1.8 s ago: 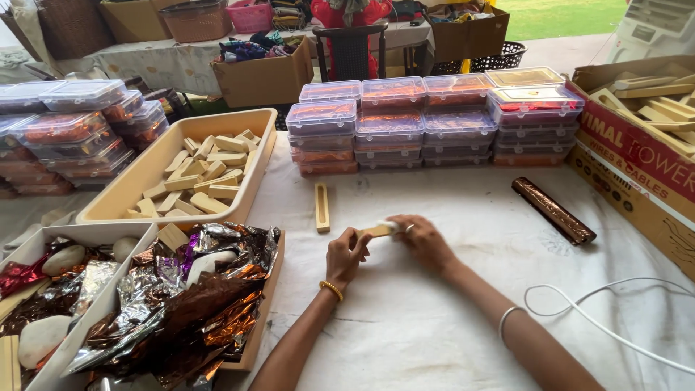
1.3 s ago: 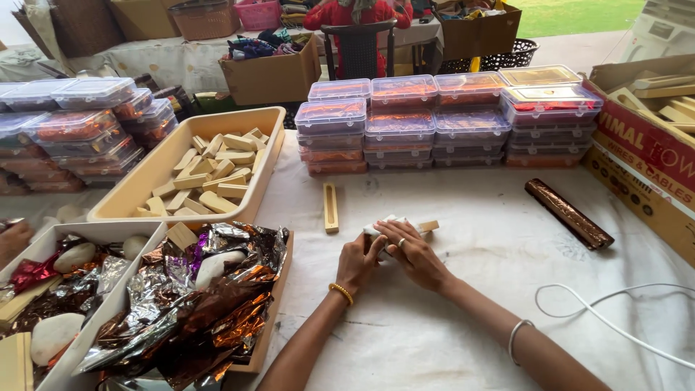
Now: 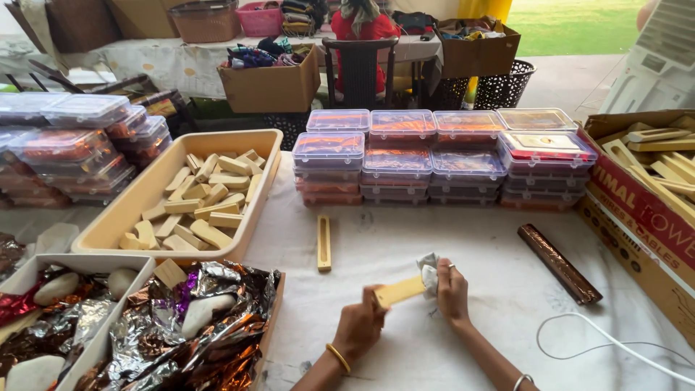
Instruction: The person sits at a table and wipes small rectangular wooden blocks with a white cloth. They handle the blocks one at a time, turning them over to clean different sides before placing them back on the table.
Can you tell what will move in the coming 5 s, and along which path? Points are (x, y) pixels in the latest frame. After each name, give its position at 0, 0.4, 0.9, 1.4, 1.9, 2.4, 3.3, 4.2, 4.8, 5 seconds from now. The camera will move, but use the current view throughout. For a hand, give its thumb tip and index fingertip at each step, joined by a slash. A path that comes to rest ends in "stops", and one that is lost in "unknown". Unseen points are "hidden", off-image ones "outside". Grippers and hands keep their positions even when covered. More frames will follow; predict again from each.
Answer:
slotted wooden block: (402, 290) (403, 302) (394, 299) (392, 302) (392, 300) (354, 304) (409, 315) (400, 294) (412, 294) (390, 285)
white cloth: (429, 274) (426, 283) (421, 291) (421, 295) (424, 290) (402, 302) (435, 291) (400, 315) (468, 275) (433, 291)
left hand: (389, 307)/(382, 288) (392, 316)/(388, 296) (372, 301)/(371, 283) (370, 307)/(371, 287) (375, 305)/(372, 285) (375, 307)/(375, 299) (421, 344)/(405, 313) (398, 329)/(387, 290) (394, 323)/(395, 295) (393, 314)/(379, 284)
right hand: (442, 264)/(434, 279) (439, 266)/(429, 265) (429, 272)/(422, 277) (432, 276)/(422, 280) (427, 288)/(426, 277) (410, 293)/(403, 295) (416, 283)/(415, 293) (385, 335)/(380, 291) (474, 253)/(481, 246) (437, 278)/(457, 266)

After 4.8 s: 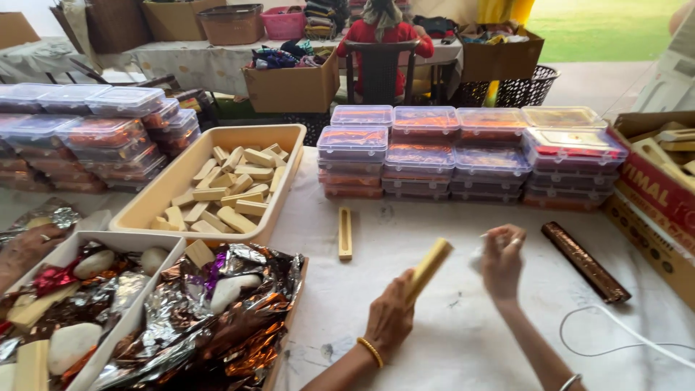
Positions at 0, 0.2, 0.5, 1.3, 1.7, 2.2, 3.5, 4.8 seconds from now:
slotted wooden block: (427, 272) (407, 262) (382, 252) (407, 251) (435, 285) (433, 270) (444, 284) (441, 285)
white cloth: (481, 256) (447, 271) (433, 284) (397, 268) (439, 262) (421, 278) (448, 275) (429, 284)
left hand: (410, 298)/(411, 272) (409, 289)/(395, 262) (387, 273)/(374, 259) (407, 288)/(387, 252) (427, 317)/(418, 272) (422, 306)/(394, 264) (424, 307)/(418, 319) (422, 321)/(420, 294)
right hand: (486, 235)/(494, 229) (451, 258)/(471, 248) (434, 274)/(437, 256) (412, 269)/(409, 253) (453, 257)/(445, 261) (425, 268)/(418, 269) (431, 271)/(433, 268) (437, 267)/(429, 277)

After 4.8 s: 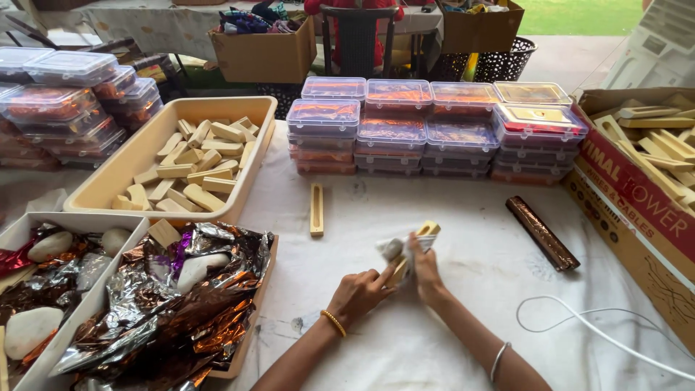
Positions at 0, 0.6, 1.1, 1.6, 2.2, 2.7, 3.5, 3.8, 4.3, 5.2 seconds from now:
slotted wooden block: (412, 253) (393, 231) (408, 261) (410, 232) (456, 221) stops
slotted wooden block: (316, 209) (316, 209) (316, 209) (316, 209) (313, 207) (380, 247) (383, 256) (389, 247) stops
white cloth: (402, 252) (380, 255) (426, 231) (407, 251) (501, 222) (360, 273) (407, 242) (371, 267) (386, 258) (379, 258)
left hand: (393, 287)/(392, 262) (384, 280)/(379, 264) (395, 300)/(397, 269) (393, 280)/(399, 264) (324, 232)/(314, 218) (356, 273)/(353, 243) (380, 285)/(372, 255) (365, 276)/(363, 252) (373, 275)/(367, 252) (364, 258)/(364, 241)
right hand: (409, 236)/(402, 246) (383, 253)/(380, 251) (433, 225)/(426, 225) (406, 247)/(402, 254) (491, 215)/(508, 219) (375, 284)/(362, 265) (411, 264)/(412, 236) (373, 292)/(369, 264) (389, 270)/(389, 251) (390, 262)/(381, 245)

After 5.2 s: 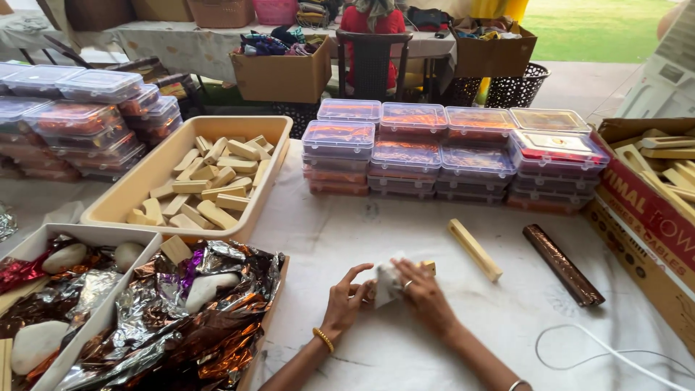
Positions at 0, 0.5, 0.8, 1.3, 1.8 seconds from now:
slotted wooden block: (402, 278) (396, 279) (389, 276) (384, 278) (391, 276)
white cloth: (388, 282) (386, 273) (404, 274) (395, 275) (418, 267)
left hand: (372, 282)/(372, 264) (366, 281)/(364, 275) (375, 287)/(369, 270) (376, 293)/(365, 268) (372, 297)/(369, 265)
right hand: (399, 287)/(390, 269) (383, 299)/(375, 273) (414, 274)/(406, 259) (405, 276)/(398, 259) (430, 264)/(419, 251)

